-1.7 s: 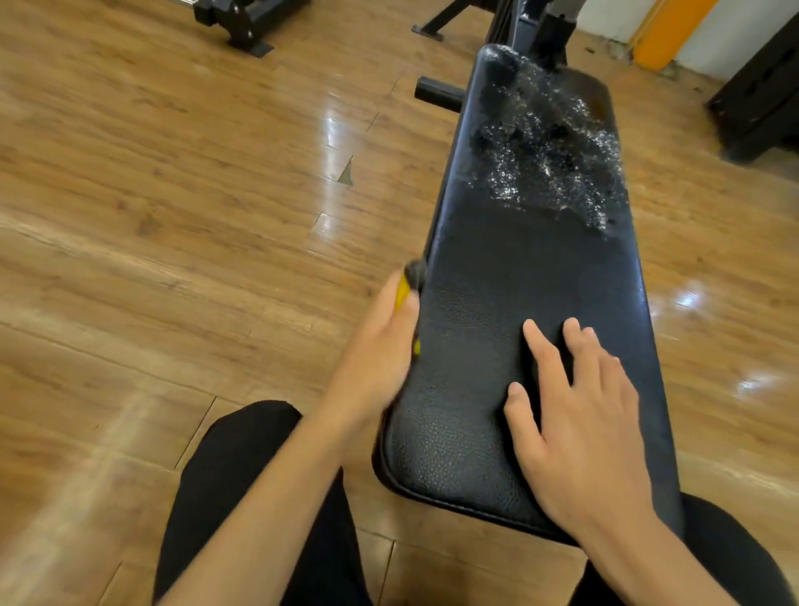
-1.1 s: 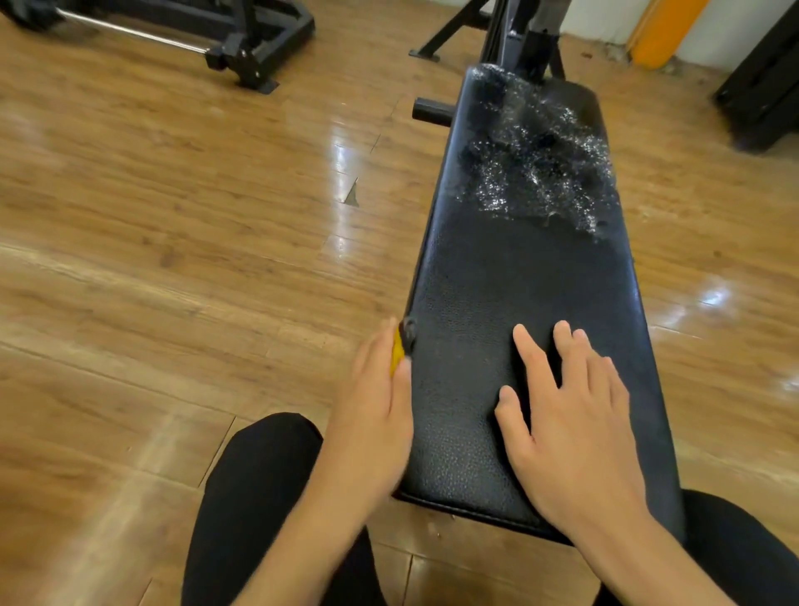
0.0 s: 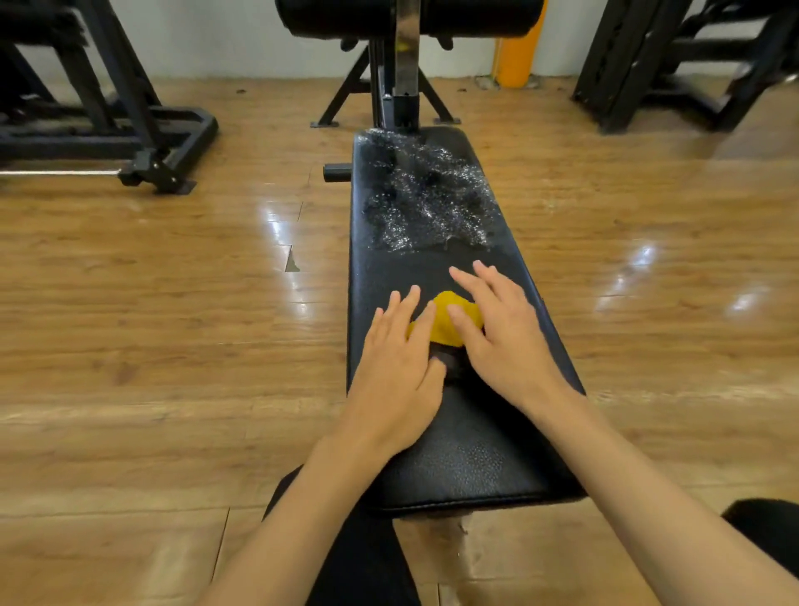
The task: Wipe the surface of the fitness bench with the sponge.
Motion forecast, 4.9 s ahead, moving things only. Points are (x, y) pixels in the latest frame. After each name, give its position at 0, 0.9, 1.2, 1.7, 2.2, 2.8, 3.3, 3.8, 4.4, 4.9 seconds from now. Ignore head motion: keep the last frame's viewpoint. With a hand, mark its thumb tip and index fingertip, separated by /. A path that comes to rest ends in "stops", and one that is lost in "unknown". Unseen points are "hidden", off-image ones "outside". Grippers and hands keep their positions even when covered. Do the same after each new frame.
yellow and black sponge: (449, 322) (501, 342) (498, 285) (510, 272) (510, 274) (514, 272) (516, 258) (509, 232) (497, 215) (479, 185)
left hand: (433, 354)/(433, 299) (461, 361)/(417, 324) (471, 347)/(419, 318) (468, 344)/(416, 324) (470, 343)/(419, 318) (475, 327)/(428, 318) (499, 298)/(474, 264) stops
right hand: (453, 306)/(452, 273) (513, 376)/(469, 347) (512, 307)/(477, 300) (518, 282)/(492, 271) (517, 284)/(491, 274) (517, 283)/(492, 255) (510, 269)/(524, 227) (508, 233)/(514, 216) (500, 212)/(499, 207) (484, 183)/(484, 181)

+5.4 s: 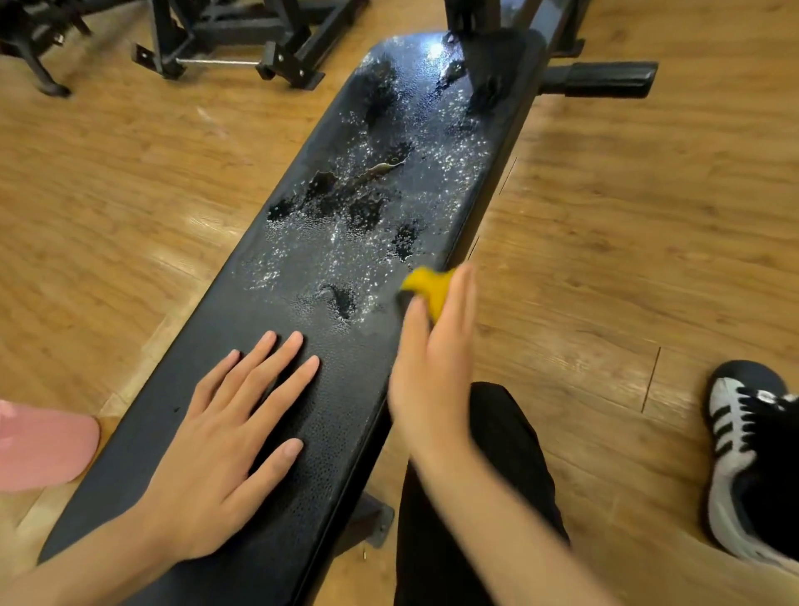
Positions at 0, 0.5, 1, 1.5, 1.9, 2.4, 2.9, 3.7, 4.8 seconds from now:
yellow and black sponge: (428, 294) (400, 355) (486, 164) (467, 189) (387, 364) (470, 188) (402, 304) (445, 199) (286, 317)
left hand: (299, 430)/(316, 356) (298, 430)/(315, 356) (299, 429)/(315, 357) (301, 431)/(316, 356) (302, 433)/(316, 357) (300, 433)/(314, 357) (299, 432)/(310, 355) (298, 412)/(290, 344) (291, 424)/(253, 361)
right hand: (419, 293)/(472, 251) (379, 365)/(450, 313) (476, 169)/(516, 152) (455, 193)/(501, 150) (369, 374)/(423, 314) (458, 197)/(499, 154) (402, 316)/(389, 269) (452, 207)/(420, 179) (293, 322)/(260, 285)

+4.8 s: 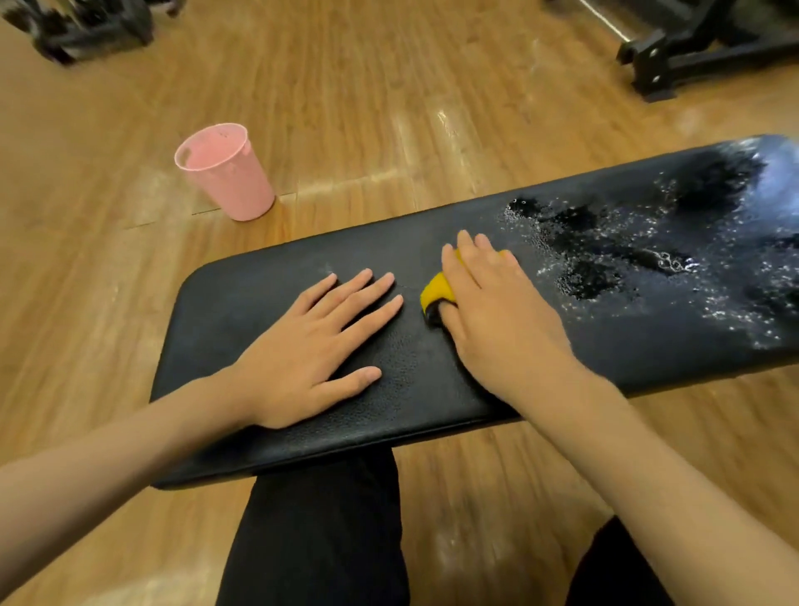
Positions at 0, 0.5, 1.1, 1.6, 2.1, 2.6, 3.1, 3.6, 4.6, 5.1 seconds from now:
yellow and black sponge: (447, 289) (421, 211) (651, 315) (509, 346) (530, 350) (623, 312) (633, 305) (628, 297) (486, 303) (444, 279)
left hand: (380, 363)/(399, 295) (379, 362)/(400, 295) (378, 358)/(401, 294) (378, 362)/(402, 298) (407, 365)/(447, 294) (409, 364)/(449, 295) (410, 363)/(451, 294) (409, 364)/(450, 296) (411, 362)/(436, 270) (412, 362)/(422, 257)
right hand: (448, 299)/(455, 249) (426, 212)/(440, 194) (635, 334)/(655, 289) (505, 367)/(509, 312) (521, 370)/(538, 319) (618, 327)/(633, 295) (631, 311)/(642, 263) (636, 312)/(629, 264) (494, 316)/(488, 263) (452, 291)/(453, 240)

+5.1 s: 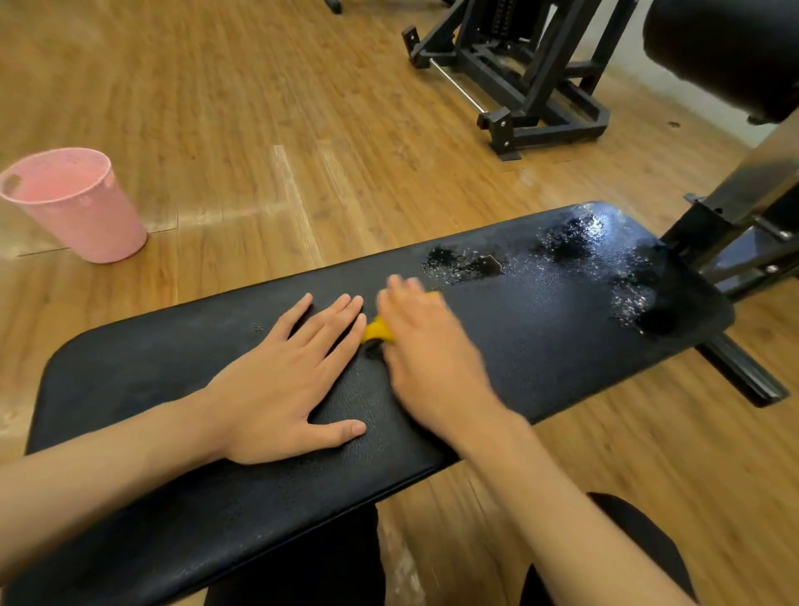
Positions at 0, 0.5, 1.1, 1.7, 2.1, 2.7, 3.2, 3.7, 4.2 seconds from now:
yellow and black sponge: (383, 329) (479, 272) (458, 255) (437, 232) (468, 224) (445, 231) (333, 262) (317, 270) (484, 279)
left hand: (370, 420)/(364, 310) (369, 417)/(363, 311) (372, 415)/(381, 324) (371, 414)/(382, 324) (369, 415)/(383, 324) (370, 414)/(385, 327) (370, 411)/(385, 324) (372, 407)/(389, 323) (368, 403)/(385, 323)
right hand: (392, 340)/(388, 291) (484, 286)/(485, 255) (464, 272)/(460, 249) (437, 235)/(448, 245) (464, 219)/(485, 232) (438, 229)/(447, 243) (334, 259)/(352, 269) (319, 265)/(325, 270) (486, 303)/(475, 259)

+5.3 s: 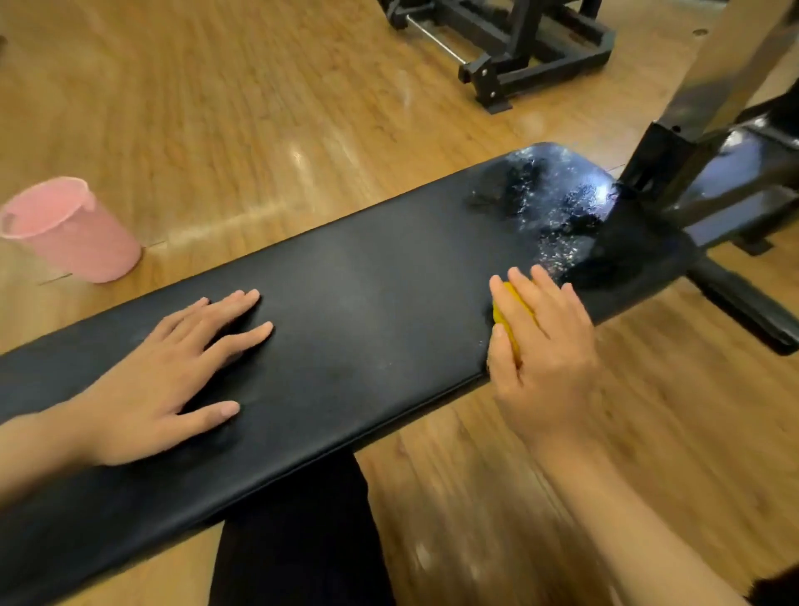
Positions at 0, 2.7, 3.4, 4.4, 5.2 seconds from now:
yellow and black sponge: (512, 320) (695, 244) (685, 229) stops
left hand: (246, 396)/(269, 327) (478, 315)/(468, 256) stops
right hand: (506, 319)/(497, 280) (695, 238)/(713, 215) (689, 225)/(698, 193) (688, 229)/(686, 191) (676, 217)/(673, 189)

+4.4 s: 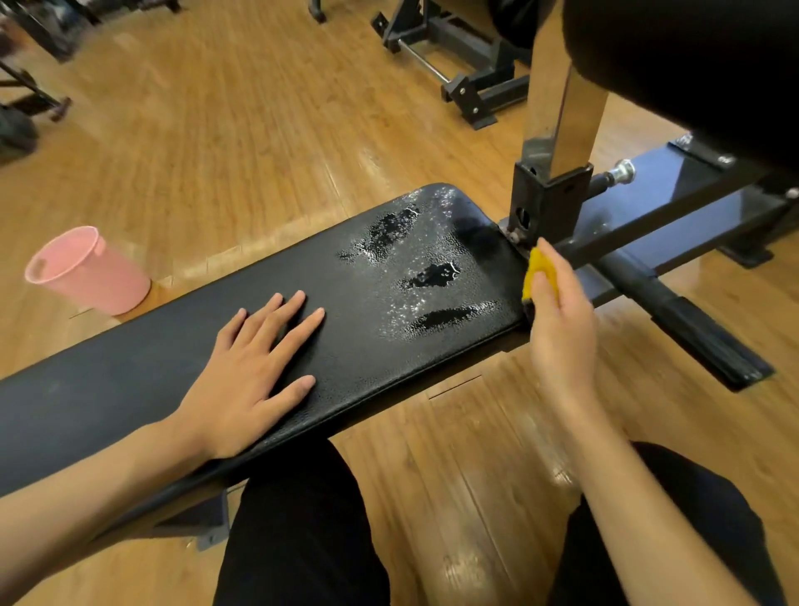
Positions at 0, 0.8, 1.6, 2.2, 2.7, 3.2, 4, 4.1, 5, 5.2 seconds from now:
yellow and black sponge: (539, 275) (535, 274) (404, 350) (346, 376) (371, 333) (489, 258) (321, 297) (326, 298) (486, 270) (488, 270)
left hand: (311, 373)/(320, 310) (312, 370)/(320, 306) (312, 371)/(319, 308) (311, 369)/(318, 305) (308, 369)/(315, 307) (304, 362)/(309, 307) (302, 356)/(305, 305) stops
right hand: (538, 275)/(538, 235) (527, 263)/(526, 234) (387, 363)/(389, 324) (340, 387)/(329, 356) (367, 342)/(369, 314) (486, 276)/(482, 242) (319, 319)/(307, 271) (338, 304)/(319, 259) (497, 281)/(484, 237) (495, 279)/(486, 242)

